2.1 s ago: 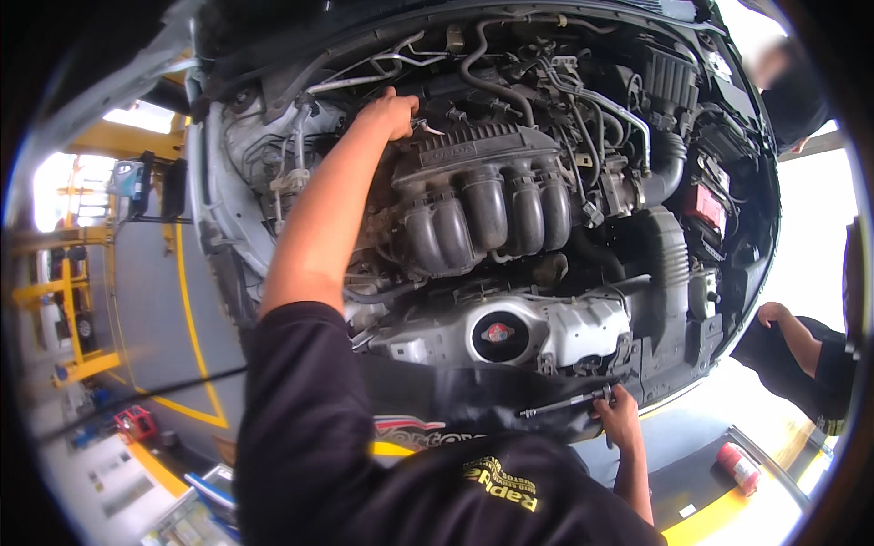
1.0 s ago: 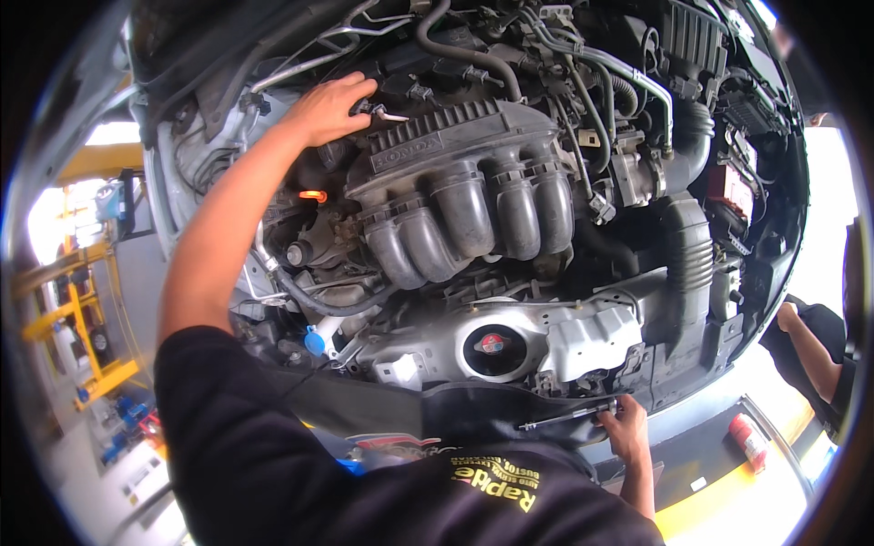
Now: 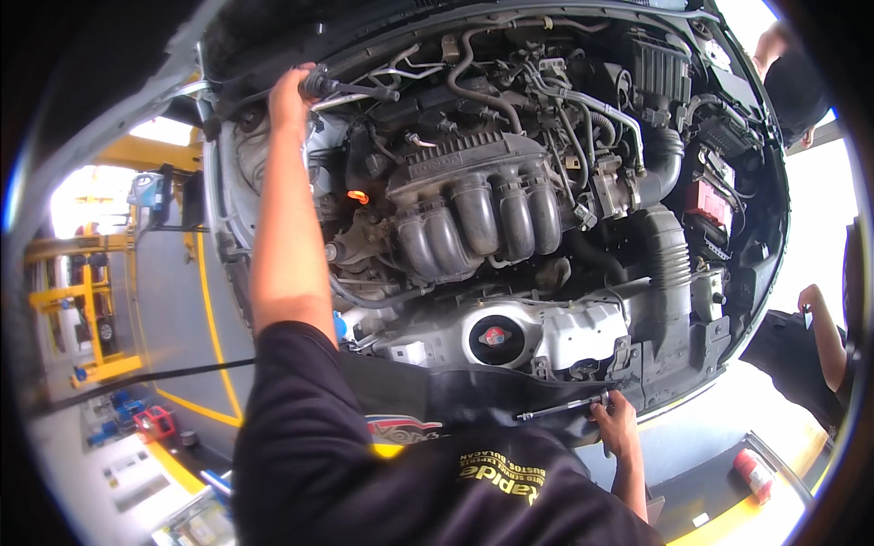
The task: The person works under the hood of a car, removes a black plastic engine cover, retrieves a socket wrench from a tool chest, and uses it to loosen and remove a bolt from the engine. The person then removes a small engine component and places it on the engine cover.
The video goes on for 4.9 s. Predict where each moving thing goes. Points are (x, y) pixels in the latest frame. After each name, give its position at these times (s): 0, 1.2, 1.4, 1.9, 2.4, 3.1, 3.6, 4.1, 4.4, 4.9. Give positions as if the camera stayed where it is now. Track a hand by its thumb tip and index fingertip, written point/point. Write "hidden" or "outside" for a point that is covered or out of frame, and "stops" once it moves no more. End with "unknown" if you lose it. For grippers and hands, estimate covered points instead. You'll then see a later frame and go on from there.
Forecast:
black ignition coil: (341, 89) (355, 131) (385, 168) (536, 332) (568, 384) (533, 396) (546, 398) (541, 401) (550, 423) (524, 413)
left hand: (305, 72)/(318, 65) (318, 88)/(321, 28) (347, 130)/(344, 87) (508, 295)/(510, 286) (528, 411)/(525, 385) (522, 416)/(520, 401) (520, 431)/(527, 408) (526, 415)/(532, 388) (535, 427)/(541, 406) (499, 417)/(500, 401)
right hand: (596, 406)/(602, 405) (595, 417)/(614, 393) (605, 414)/(621, 390) (601, 352)/(608, 321) (579, 403)/(578, 383) (563, 395)/(560, 378) (598, 405)/(609, 397) (599, 410)/(614, 399) (614, 418)/(619, 398) (589, 402)/(608, 388)

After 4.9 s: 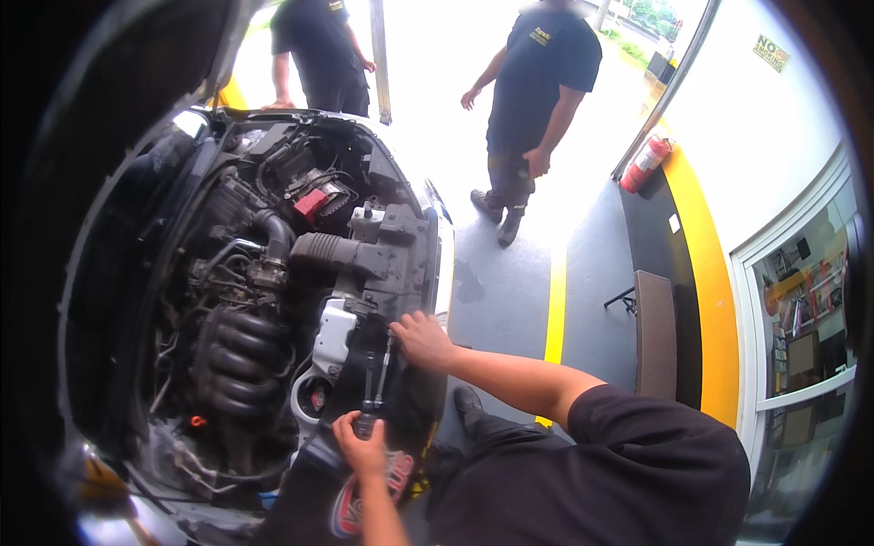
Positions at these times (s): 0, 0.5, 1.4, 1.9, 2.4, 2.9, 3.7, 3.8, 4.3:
black ignition coil: (369, 400) (360, 406) (361, 415) (365, 421) (365, 421) hidden hidden hidden hidden
left hand: (377, 423)/(357, 416) (373, 426)/(351, 417) (373, 439)/(339, 426) outside outside outside outside outside outside
right hand: (404, 345)/(394, 325) (361, 360)/(360, 363) (413, 335)/(410, 324) (378, 389)/(370, 381) outside outside unknown

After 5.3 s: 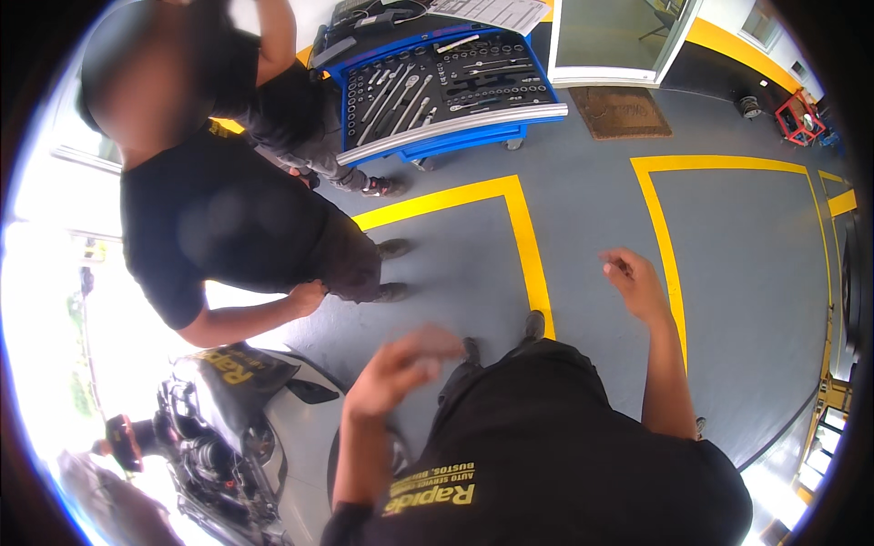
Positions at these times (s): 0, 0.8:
left hand: (437, 375)/(451, 360) outside
right hand: (607, 266)/(602, 256) (546, 236)/(533, 225)

